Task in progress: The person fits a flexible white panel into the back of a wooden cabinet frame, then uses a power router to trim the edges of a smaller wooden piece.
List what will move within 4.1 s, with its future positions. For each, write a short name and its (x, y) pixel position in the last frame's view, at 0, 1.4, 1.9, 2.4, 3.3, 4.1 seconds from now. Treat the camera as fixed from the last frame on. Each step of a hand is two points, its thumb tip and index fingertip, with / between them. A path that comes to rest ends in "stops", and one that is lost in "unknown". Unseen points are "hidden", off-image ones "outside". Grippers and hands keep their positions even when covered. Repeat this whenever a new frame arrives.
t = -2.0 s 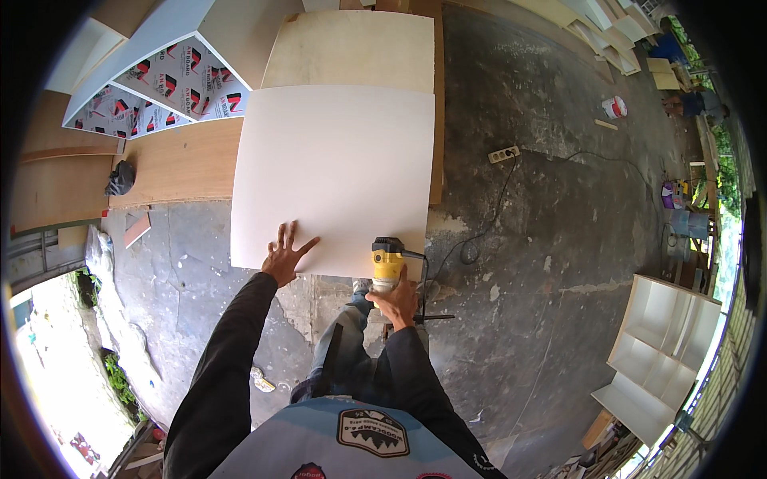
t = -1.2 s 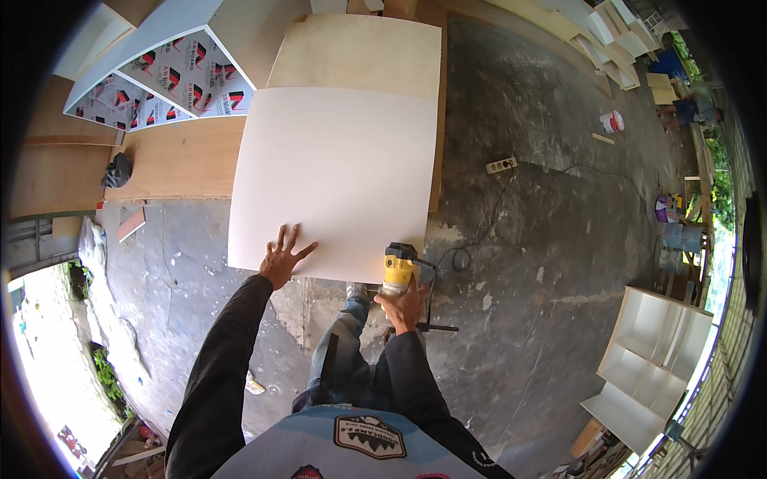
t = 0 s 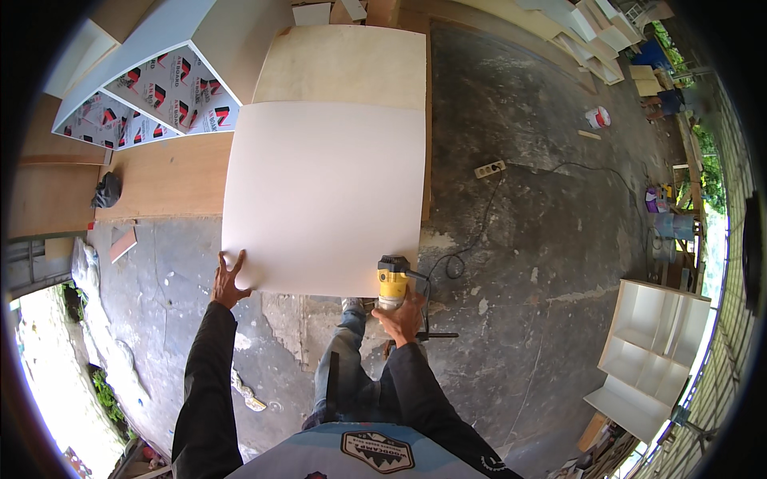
left hand: (248, 293)/(241, 250) (272, 294)/(285, 267) (358, 299)/(373, 276) (359, 299)/(369, 277) (356, 298)/(366, 277) (371, 234)/(395, 179)

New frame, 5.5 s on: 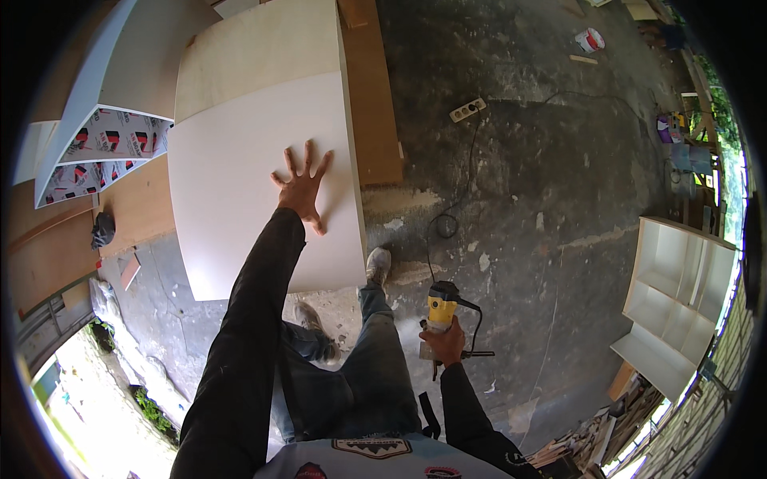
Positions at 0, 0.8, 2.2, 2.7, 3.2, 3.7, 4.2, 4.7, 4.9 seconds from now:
yellow trim router: (441, 310) (428, 311) (417, 298) (411, 301) (399, 321) (388, 329) (382, 330) stops
left hand: (316, 232)/(330, 153) (314, 235)/(328, 158) (417, 264)/(425, 261) (408, 267)/(419, 260) (312, 213)/(314, 138) (311, 208)/(316, 130) (310, 193)/(315, 116) stops
right hand: (422, 334)/(443, 317) (406, 333)/(429, 319) (388, 315)/(397, 295) (381, 316)/(394, 295) (385, 325)/(396, 306) (370, 331)/(380, 311) (368, 330)/(377, 309) (367, 324)/(374, 302) (369, 324)/(374, 302)

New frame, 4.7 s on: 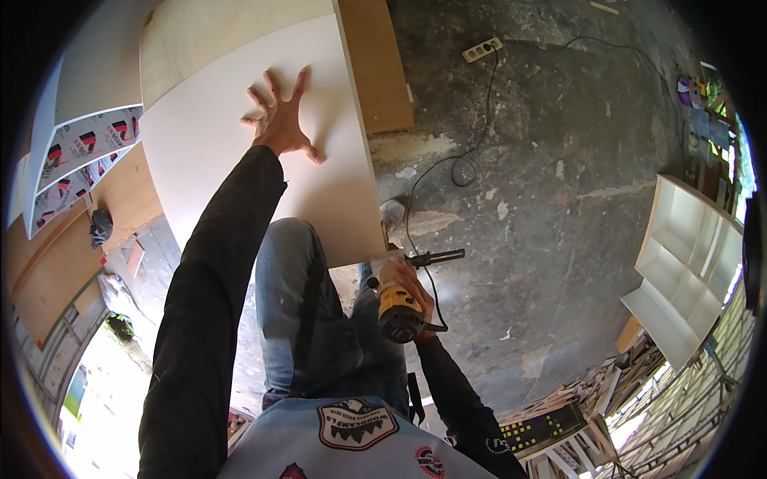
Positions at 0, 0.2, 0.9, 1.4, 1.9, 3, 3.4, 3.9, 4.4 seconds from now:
yellow trim router: (399, 307) (401, 307) (397, 300) (396, 293) (395, 284) (391, 252) (388, 233) (384, 204) (379, 176)
right hand: (388, 298)/(395, 276) (390, 297)/(395, 275) (388, 288)/(393, 266) (387, 280)/(392, 256) (385, 274)/(391, 247) (386, 239)/(391, 214) (374, 226)/(387, 194) (377, 192)/(384, 167) (363, 177)/(378, 145)

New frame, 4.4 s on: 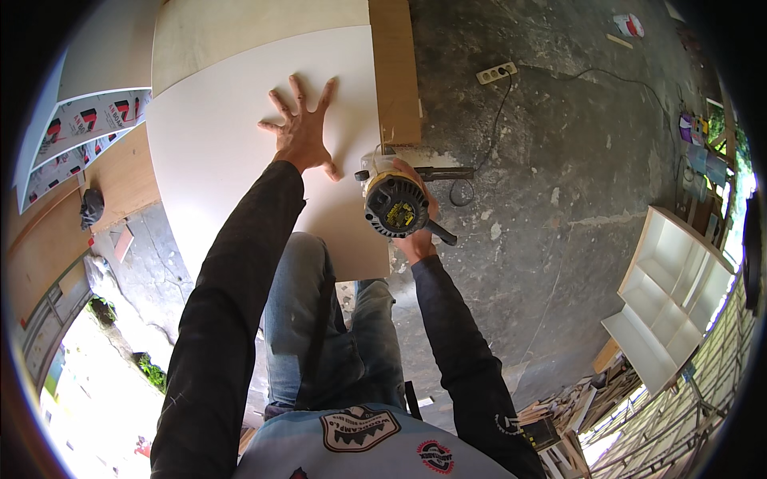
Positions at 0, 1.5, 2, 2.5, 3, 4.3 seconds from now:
yellow trim router: (393, 199) (392, 105) (393, 72) (392, 40) (391, 15) (463, 154)
right hand: (377, 198)/(395, 168) (364, 121)/(375, 105) (363, 97)/(375, 84) (360, 67)/(373, 54) (362, 43)/(377, 29) (430, 165)/(448, 152)

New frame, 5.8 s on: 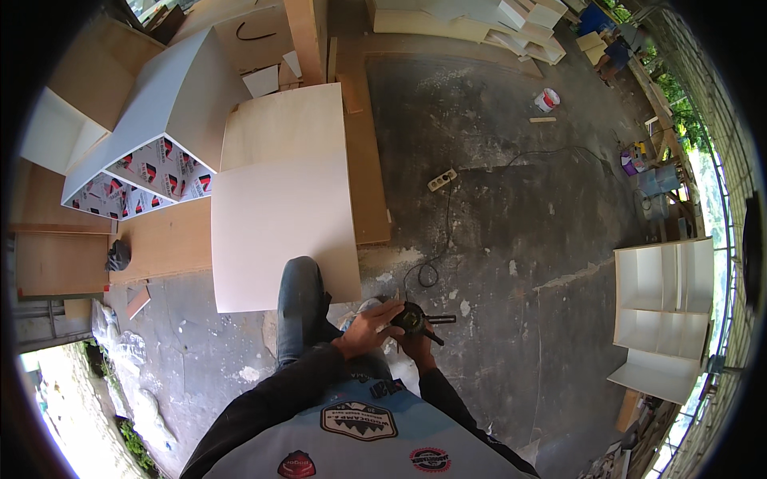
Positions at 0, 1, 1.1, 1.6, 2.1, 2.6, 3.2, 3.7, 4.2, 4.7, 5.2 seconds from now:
yellow trim router: (409, 320) (430, 307) (443, 309) (484, 289) (455, 244) (438, 224) stops
flexible white laminate panel: (284, 234) (284, 234) (284, 234) (284, 234) (284, 234) (284, 234) (284, 234) (284, 234) (279, 230) (282, 224) (469, 278)
left hand: (401, 334)/(401, 309) (345, 280)/(347, 282) (333, 293)/(339, 298) (310, 295)/(302, 308) (303, 301)/(297, 306) (268, 345)/(261, 338) (277, 326)/(269, 333) (299, 308)/(288, 322) (309, 292)/(310, 300) (280, 286)/(268, 285) (321, 167)/(297, 138)
right hand: (390, 330)/(399, 317) (417, 325)/(424, 314) (430, 326)/(438, 315) (466, 298)/(474, 286) (444, 249)/(448, 249) (433, 228)/(432, 229) (428, 233)/(426, 233) (406, 261)/(406, 261) (336, 279)/(356, 264) (342, 243)/(351, 234) (507, 313)/(516, 305)

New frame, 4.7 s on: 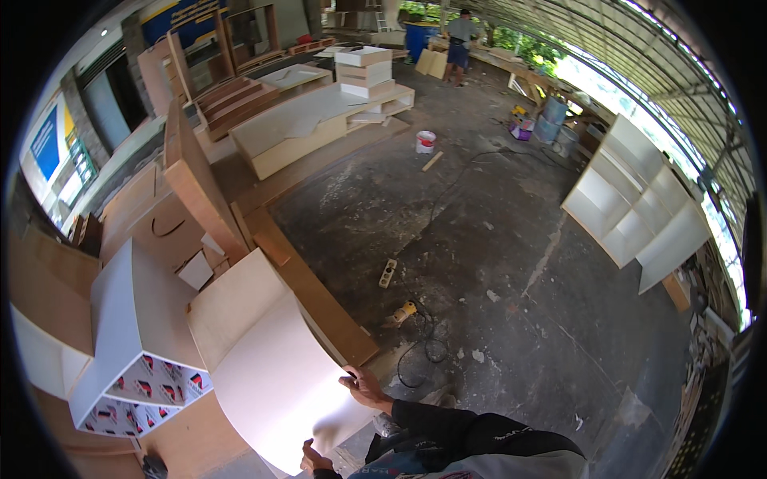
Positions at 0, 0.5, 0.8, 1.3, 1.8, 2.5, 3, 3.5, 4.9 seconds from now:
flexible white laminate panel: (285, 389) (432, 347) (517, 323) (621, 273) (630, 219) (641, 176) (645, 160) (645, 151) (629, 158)
left hand: (315, 437)/(305, 442) (285, 335)/(255, 321) (474, 292)/(410, 227) (576, 240)/(571, 234) (630, 194)/(619, 193) (605, 150)/(604, 153) (614, 132)/(611, 128) (614, 134)/(610, 133) (617, 171)/(621, 164)
right hand: (340, 378)/(342, 367) (486, 347)/(489, 337) (621, 333)/(627, 326) (668, 299)/(673, 296) (668, 274)/(674, 274) (654, 238)/(652, 239) (654, 209)/(652, 210) (658, 188)/(656, 189) (643, 179)/(644, 179)

